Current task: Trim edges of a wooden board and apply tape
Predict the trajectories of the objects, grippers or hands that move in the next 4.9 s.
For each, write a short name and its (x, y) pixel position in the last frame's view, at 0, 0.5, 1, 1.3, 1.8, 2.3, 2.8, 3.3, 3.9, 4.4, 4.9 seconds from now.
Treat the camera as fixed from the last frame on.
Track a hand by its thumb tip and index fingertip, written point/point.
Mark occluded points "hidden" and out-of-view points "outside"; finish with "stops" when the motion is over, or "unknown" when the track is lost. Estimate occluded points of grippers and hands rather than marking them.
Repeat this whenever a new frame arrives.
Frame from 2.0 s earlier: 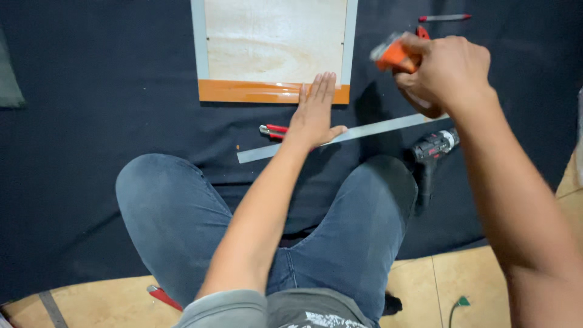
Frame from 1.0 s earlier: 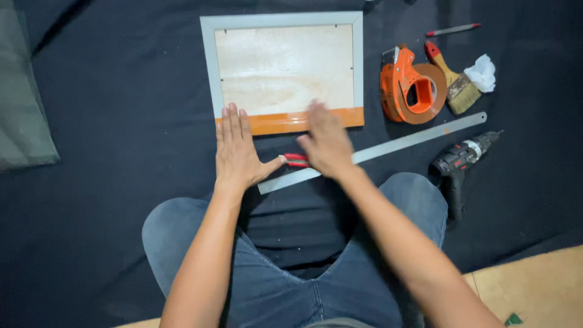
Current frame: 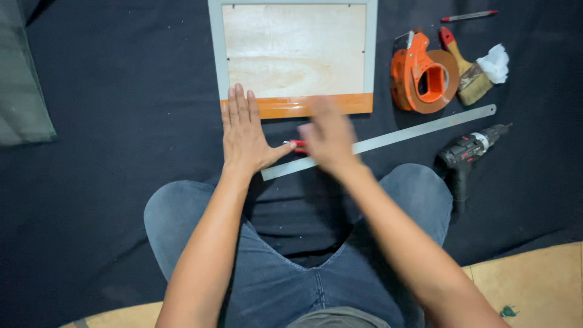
white picture frame with plywood back: (294, 52) (294, 52) (294, 52) (294, 52) (294, 52) (294, 52) (294, 52) (295, 62) (310, 38) (308, 28) (282, 66)
left hand: (294, 148)/(250, 92) (292, 145)/(251, 94) (229, 54)/(189, 31) (221, 51)/(191, 37) (213, 61)/(186, 38) (264, 107)/(224, 63) (280, 133)/(278, 65) (283, 127)/(277, 65) (277, 99)/(252, 36) (197, 60)/(207, 62) (198, 54)/(202, 54)
right hand: (303, 127)/(306, 103) (330, 130)/(345, 101) (319, 139)/(341, 100) (320, 137)/(343, 99) (320, 136)/(341, 98) (320, 139)/(341, 101) (316, 80)/(335, 57) (291, 9)/(311, 3) outside (361, 77)/(347, 78) (312, 117)/(304, 127)

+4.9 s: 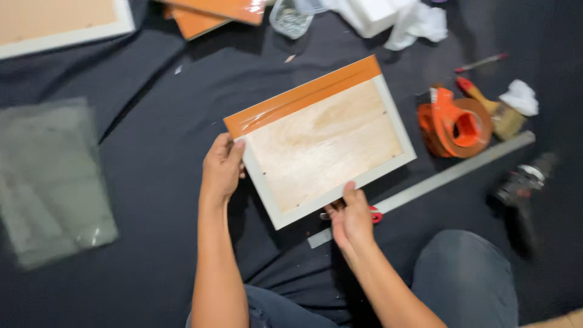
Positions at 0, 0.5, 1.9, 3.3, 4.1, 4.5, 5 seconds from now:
white picture frame with plywood back: (319, 141) (321, 132) (314, 112) stops
orange tape dispenser with tape roll: (454, 125) (454, 125) (404, 154) (330, 164) (327, 162) (321, 163) (311, 164)
left hand: (241, 143)/(244, 141) (253, 136)/(235, 125) (308, 152)/(308, 163) (245, 157)/(248, 161) (239, 156)/(240, 161) (243, 164)/(241, 161) (240, 164)/(220, 152)
right hand: (352, 180)/(345, 191) (345, 170)/(339, 174) (405, 179)/(424, 131) (345, 185)/(323, 145) (346, 178)/(318, 142) (342, 179)/(315, 145) (329, 180)/(306, 146)

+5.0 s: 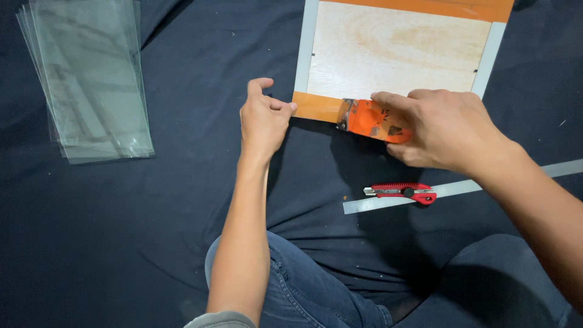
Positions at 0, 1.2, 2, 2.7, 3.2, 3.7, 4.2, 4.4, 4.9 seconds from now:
orange tape dispenser with tape roll: (376, 121) (375, 117) (372, 116) (368, 116) (370, 114) (505, 145) (519, 140) (515, 139) (509, 138)
left hand: (292, 104)/(271, 84) (293, 108)/(275, 83) (292, 107)/(265, 78) (342, 144)/(319, 95) (335, 136)/(317, 94) stops
right hand: (396, 145)/(377, 97) (393, 137)/(372, 99) (391, 134)/(371, 98) (382, 142)/(368, 89) (389, 134)/(365, 108) (528, 167)/(506, 140) (538, 162)/(516, 136) (533, 162)/(507, 132) (527, 165)/(499, 132)

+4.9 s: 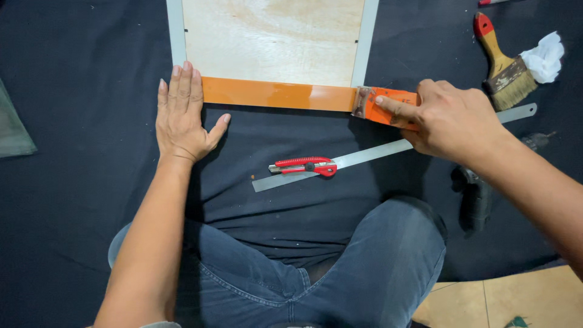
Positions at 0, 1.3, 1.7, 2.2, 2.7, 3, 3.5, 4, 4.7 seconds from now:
orange tape dispenser with tape roll: (389, 107) (387, 101) (386, 102) (392, 103) (393, 105) (393, 105) (394, 108) (386, 107) (432, 105)
left hand: (228, 113)/(196, 71) (276, 126)/(228, 71) (373, 146)/(355, 87) (365, 151)/(366, 99) (364, 148)/(370, 102) (363, 148)/(372, 100) (361, 155)/(374, 102) (363, 155)/(368, 95) (362, 154)/(359, 91)
right hand: (405, 132)/(379, 101) (399, 118)/(375, 94) (402, 125)/(390, 106) (401, 125)/(383, 98) (404, 136)/(412, 124) (405, 135)/(412, 123) (411, 139)/(418, 130) (403, 137)/(409, 122) (367, 114)/(370, 106)

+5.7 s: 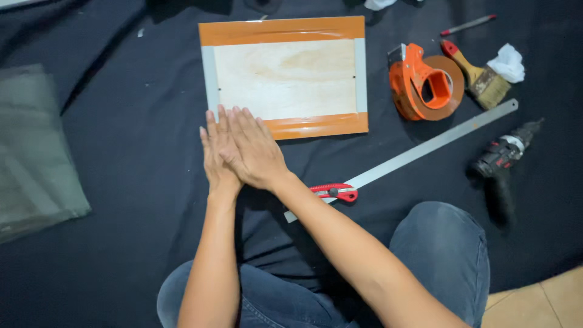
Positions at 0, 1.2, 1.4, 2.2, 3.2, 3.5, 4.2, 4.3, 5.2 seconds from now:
white picture frame with plywood back: (285, 79) (285, 79) (285, 79) (285, 79) (285, 79) (298, 102) (301, 108) (302, 108) (313, 115)
red utility knife: (332, 192) (332, 192) (332, 192) (332, 192) (332, 192) (317, 193) (326, 235) stops
left hand: (246, 138)/(232, 112) (273, 141)/(234, 111) (267, 137)/(234, 112) (221, 127)/(217, 132) (230, 127)/(222, 151) (233, 134)/(225, 152) (258, 137)/(228, 110) (258, 135)/(231, 112) (214, 117)/(203, 114)
right hand: (218, 155)/(230, 115) (385, 156)/(369, 148) (313, 149)/(311, 127) (326, 150)/(348, 120) (355, 137)/(380, 138) (304, 205)/(317, 191) (300, 157)/(334, 157) (299, 157)/(335, 155) (356, 147)/(359, 144)

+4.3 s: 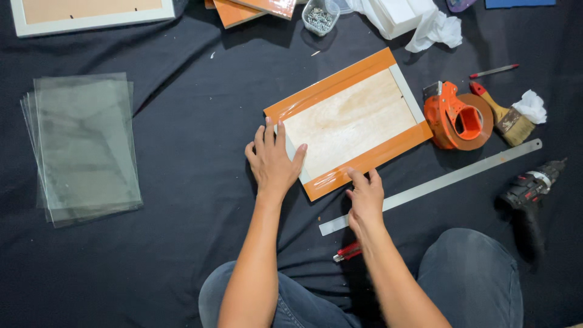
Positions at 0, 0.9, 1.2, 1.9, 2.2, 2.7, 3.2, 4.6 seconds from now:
white picture frame with plywood back: (348, 124) (358, 131) (331, 130) (344, 104) (344, 107) (334, 106) stops
orange tape dispenser with tape roll: (457, 118) (457, 118) (457, 118) (457, 118) (457, 118) (457, 118) (457, 118) (370, 164)
left hand: (305, 146)/(281, 125) (272, 126)/(260, 123) (277, 131)/(274, 138) (304, 147)/(282, 127) (301, 148)/(293, 150) (293, 153)/(282, 151) (303, 187)/(274, 137) (369, 179)/(352, 171)
right hand: (346, 167)/(373, 169) (391, 164)/(394, 162) (379, 151)/(379, 147) (389, 120)/(388, 116) (391, 117)/(389, 113) (377, 123)/(384, 110) (361, 157)/(378, 131) (365, 186)/(374, 159)

